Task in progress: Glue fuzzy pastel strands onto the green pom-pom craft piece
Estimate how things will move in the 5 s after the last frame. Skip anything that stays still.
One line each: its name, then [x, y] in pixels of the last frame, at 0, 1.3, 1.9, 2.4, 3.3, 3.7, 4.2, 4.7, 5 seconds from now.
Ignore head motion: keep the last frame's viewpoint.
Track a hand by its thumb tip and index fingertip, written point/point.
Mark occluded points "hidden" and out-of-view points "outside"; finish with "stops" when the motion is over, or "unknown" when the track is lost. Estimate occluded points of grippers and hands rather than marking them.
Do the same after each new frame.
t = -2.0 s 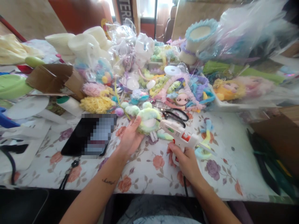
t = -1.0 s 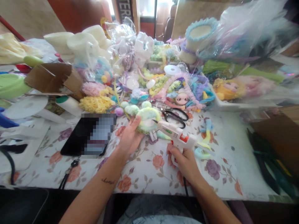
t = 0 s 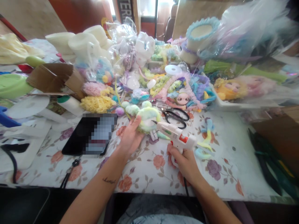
green fuzzy pom-pom craft piece: [149, 118] [149, 118] [149, 118] [149, 118] [146, 118] [140, 116] [136, 113] stops
white hot glue gun: [178, 138] [174, 139] [178, 137] [178, 138] [175, 135] [251, 137] [247, 128] [246, 131] [246, 131]
fuzzy pastel yellow-blue strand: [202, 144] [202, 144] [202, 144] [202, 144] [202, 144] [202, 144] [202, 144] [202, 144] [195, 148]
left hand: [140, 113]/[143, 107] [142, 114]/[142, 107] [140, 114]/[141, 106] [140, 114]/[142, 107] [138, 113]/[139, 106] [132, 112]/[136, 103] [125, 110]/[131, 102] [120, 111]/[126, 105] [122, 111]/[127, 105]
right hand: [167, 146]/[171, 158] [164, 148]/[167, 162] [168, 147]/[171, 158] [167, 146]/[171, 157] [166, 143]/[165, 149] [230, 139]/[225, 144] [231, 131]/[231, 132] [221, 142]/[218, 142] [154, 135]/[155, 138]

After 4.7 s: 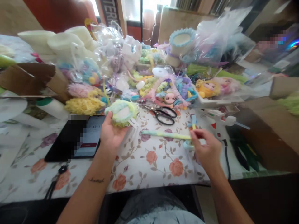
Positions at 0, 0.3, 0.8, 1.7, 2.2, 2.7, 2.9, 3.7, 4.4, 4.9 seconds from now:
green fuzzy pom-pom craft piece: [122, 113] [123, 114] [124, 115] [140, 120] [139, 119] [136, 117] [135, 117] [146, 123] [150, 124] [149, 124]
fuzzy pastel yellow-blue strand: [180, 136] [180, 138] [166, 133] [177, 128] [176, 127] [175, 127] [174, 127] [176, 131] [178, 128] [177, 128]
left hand: [109, 112]/[115, 106] [111, 112]/[116, 106] [113, 113]/[118, 107] [135, 121]/[135, 109] [134, 117]/[136, 109] [129, 113]/[131, 106] [129, 112]/[130, 105] [144, 122]/[144, 112] [146, 125]/[147, 117] [146, 125]/[147, 117]
right hand: [202, 133]/[200, 134] [145, 134]/[146, 136] [163, 114]/[164, 119] [154, 138]/[152, 140] [153, 140]/[152, 138] [151, 137]/[151, 141] [152, 135]/[153, 139] [154, 127]/[150, 130] [156, 129]/[150, 133] [157, 128]/[150, 132]

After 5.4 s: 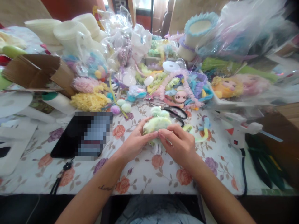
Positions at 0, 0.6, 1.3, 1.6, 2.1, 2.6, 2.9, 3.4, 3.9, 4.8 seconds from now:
green fuzzy pom-pom craft piece: [157, 125] [157, 122] [157, 124] [157, 125] [155, 124] [154, 124] [153, 125] [153, 127] stops
left hand: [159, 130]/[155, 117] [155, 132]/[148, 114] [156, 137]/[149, 116] [157, 135]/[149, 116] [157, 134]/[148, 117] [158, 136]/[149, 118] [158, 134]/[151, 114] [159, 134]/[154, 123] [160, 134]/[154, 125] [160, 132]/[157, 123]
right hand: [163, 132]/[160, 135] [162, 134]/[165, 135] [163, 136]/[162, 145] [161, 135]/[162, 142] [162, 131]/[167, 141] [162, 138]/[163, 147] [162, 135]/[163, 140] [162, 133]/[169, 139] [159, 134]/[169, 139] [157, 132]/[161, 120]

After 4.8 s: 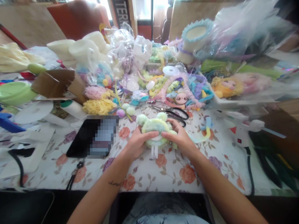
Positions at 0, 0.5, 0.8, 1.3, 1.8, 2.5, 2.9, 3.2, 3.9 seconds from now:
left hand: [162, 131]/[160, 124] [160, 129]/[154, 120] [162, 131]/[154, 121] [160, 130]/[156, 123] [158, 131]/[157, 123] [157, 127]/[159, 121] [159, 131]/[156, 121] [161, 132]/[159, 123] [160, 129]/[159, 123]
right hand: [159, 132]/[163, 121] [159, 132]/[160, 126] stops

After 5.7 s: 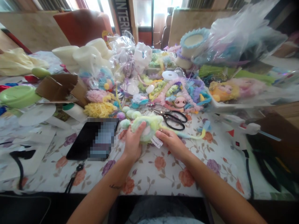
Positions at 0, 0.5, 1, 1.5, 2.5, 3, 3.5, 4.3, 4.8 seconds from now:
green fuzzy pom-pom craft piece: [145, 127] [153, 128] [157, 129] [155, 130] [154, 135] [155, 134] [157, 130] stops
left hand: [145, 120]/[140, 120] [160, 129]/[152, 121] [156, 125]/[153, 125] [159, 130]/[155, 123] [161, 132]/[156, 122] [156, 125]/[157, 125] [160, 129]/[158, 122] [160, 132]/[157, 123] [161, 132]/[158, 123]
right hand: [153, 132]/[150, 137] [157, 130]/[157, 128] [158, 130]/[159, 126] [153, 139]/[157, 129] [152, 144]/[156, 132] [154, 140]/[157, 130] [160, 130]/[159, 126] [156, 136]/[160, 128] [156, 138]/[161, 127]

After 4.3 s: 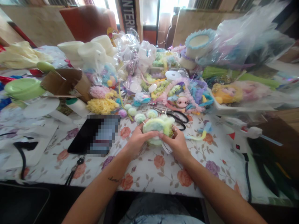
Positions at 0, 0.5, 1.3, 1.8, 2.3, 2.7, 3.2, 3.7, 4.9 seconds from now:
green fuzzy pom-pom craft piece: [157, 129] [158, 129] [157, 130] [160, 127] [159, 128] [159, 127] [160, 128] [155, 126] [150, 121]
fuzzy pastel yellow-blue strand: [192, 138] [193, 138] [193, 139] [194, 138] [193, 138] [194, 138] [194, 138] [183, 136] [188, 138]
left hand: [160, 130]/[158, 122] [161, 131]/[159, 122] [160, 127]/[158, 124] [160, 131]/[159, 122] [160, 132]/[159, 122] [159, 131]/[158, 123] [158, 128]/[159, 120] [155, 126]/[154, 118] [150, 122]/[149, 114]
right hand: [156, 134]/[160, 126] [156, 136]/[161, 126] [157, 135]/[160, 127] [162, 128]/[163, 124] [162, 129]/[162, 125] [162, 128]/[163, 125] [163, 128]/[162, 124] [182, 121]/[181, 124] [216, 140]/[216, 141]

